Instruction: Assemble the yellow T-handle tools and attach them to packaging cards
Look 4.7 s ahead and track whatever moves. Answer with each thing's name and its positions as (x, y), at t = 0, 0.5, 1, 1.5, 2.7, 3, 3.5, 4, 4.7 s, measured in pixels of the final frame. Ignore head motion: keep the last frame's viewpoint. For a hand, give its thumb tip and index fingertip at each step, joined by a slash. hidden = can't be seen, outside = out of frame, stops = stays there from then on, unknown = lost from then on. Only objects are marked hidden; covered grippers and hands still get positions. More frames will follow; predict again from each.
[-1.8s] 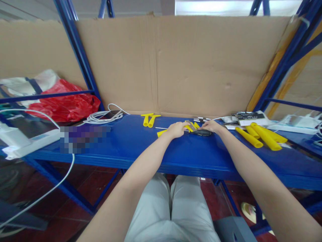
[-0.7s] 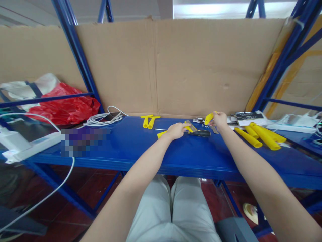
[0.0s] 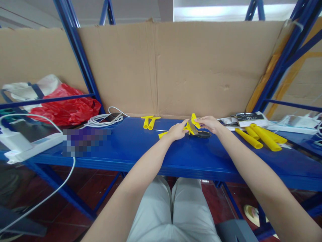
yellow plastic clamp plate: (195, 121) (191, 125) (190, 124) (191, 125) (192, 125) (193, 127) (195, 129) stops
left hand: (187, 130)/(189, 119) (187, 130)/(188, 118) (187, 129)/(187, 118) (186, 128)/(189, 125) (187, 129)/(190, 124) (188, 130)/(191, 126) (190, 132)/(193, 127) (190, 133)/(194, 130) (190, 132)/(193, 130)
right hand: (191, 120)/(196, 122) (190, 124)/(192, 126) (190, 124)/(192, 126) (190, 123)/(194, 123) (208, 123)/(205, 124) (209, 128)/(204, 127) (208, 128)/(203, 127) (205, 129)/(203, 130) (195, 121)/(195, 123)

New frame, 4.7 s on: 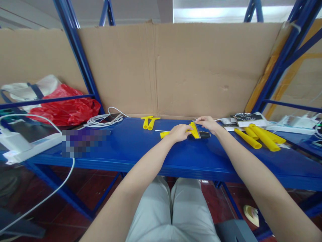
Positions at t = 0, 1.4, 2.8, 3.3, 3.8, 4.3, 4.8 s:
yellow plastic clamp plate: (195, 130) (194, 130) (195, 132) (191, 125) (191, 124) (190, 124) hidden
left hand: (190, 132)/(193, 130) (188, 131)/(191, 130) (190, 132)/(192, 131) (187, 128)/(189, 126) (186, 129)/(188, 120) (183, 128)/(187, 119) unknown
right hand: (195, 122)/(194, 123) (191, 123)/(191, 123) (194, 123)/(192, 124) (192, 121)/(192, 124) (189, 123)/(190, 126) (188, 121)/(189, 124) (207, 124)/(205, 125)

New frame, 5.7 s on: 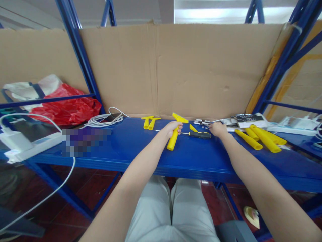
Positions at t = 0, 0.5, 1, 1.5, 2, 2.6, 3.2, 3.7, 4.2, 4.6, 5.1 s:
black and yellow screwdriver: (195, 134) (195, 134) (195, 134) (195, 134) (195, 134) (195, 134) (195, 134) (195, 134) (195, 134) (196, 133) (205, 118)
left hand: (182, 125)/(181, 123) (183, 126)/(182, 123) (184, 125)/(182, 124) (185, 126)/(183, 124) (186, 127)/(186, 125) (187, 126)/(186, 123) (186, 123)/(187, 122) (186, 124)/(188, 122) (180, 124)/(181, 123) (176, 126)/(179, 123) (175, 125)/(178, 122)
right hand: (211, 128)/(208, 129) (209, 128)/(207, 130) (210, 129)/(209, 131) (209, 125)/(206, 126) (191, 122)/(190, 123) (190, 121)/(192, 119) (189, 122)/(189, 121) (188, 122)/(191, 122) (189, 124)/(190, 122) (200, 138)/(201, 136) (211, 111)/(217, 115)

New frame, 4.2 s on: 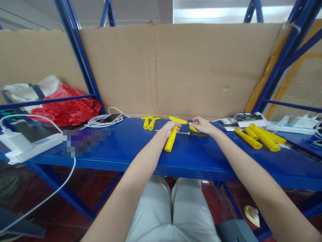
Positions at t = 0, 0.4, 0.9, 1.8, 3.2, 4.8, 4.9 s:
black and yellow screwdriver: (195, 134) (195, 133) (204, 118) (219, 113) (220, 117) (216, 114) (216, 114)
left hand: (180, 124)/(181, 123) (176, 126)/(179, 123) (175, 125)/(178, 122) (174, 129)/(176, 127) (175, 127)/(177, 126) (175, 129)/(176, 129) (177, 130)/(177, 129)
right hand: (189, 124)/(190, 122) (200, 138)/(201, 136) (210, 110)/(217, 115) (233, 103)/(239, 107) (231, 109)/(236, 111) (232, 103)/(234, 108) (233, 104)/(234, 108)

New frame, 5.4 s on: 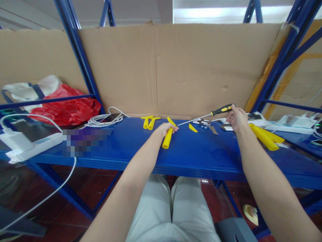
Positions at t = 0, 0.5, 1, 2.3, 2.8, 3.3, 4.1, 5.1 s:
left hand: (176, 129)/(179, 127) (175, 127)/(175, 124) (174, 129)/(175, 125) (174, 126)/(176, 119) (174, 125)/(175, 120) (173, 126)/(176, 119) (174, 128)/(177, 121) (174, 129)/(177, 122)
right hand: (230, 104)/(234, 108) (226, 104)/(229, 110) (225, 103)/(228, 110) (237, 98)/(238, 110) (237, 99)/(237, 106) unknown

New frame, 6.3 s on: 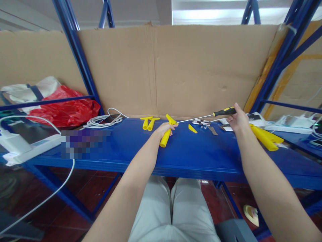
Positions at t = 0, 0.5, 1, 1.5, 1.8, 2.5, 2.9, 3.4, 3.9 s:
yellow T-handle scraper: (167, 134) (167, 134) (168, 133) (169, 133) (172, 134) (178, 137) (178, 137) (178, 138) (176, 135)
black and yellow screwdriver: (217, 114) (215, 112) (220, 114) (202, 125) (195, 134) stops
left hand: (174, 130)/(177, 124) (174, 130)/(177, 126) (175, 129)/(179, 124) (177, 127)/(179, 123) (182, 129)/(185, 124) (189, 131)/(192, 128) (190, 132)/(192, 129) (189, 132)/(191, 129) (186, 128)/(188, 125)
right hand: (233, 102)/(236, 109) (234, 99)/(235, 108) (240, 107)/(242, 111) (212, 117)/(215, 121) (201, 130)/(206, 132) (193, 125)/(195, 126) (192, 124)/(195, 125) (193, 124)/(195, 126) (208, 125)/(206, 127)

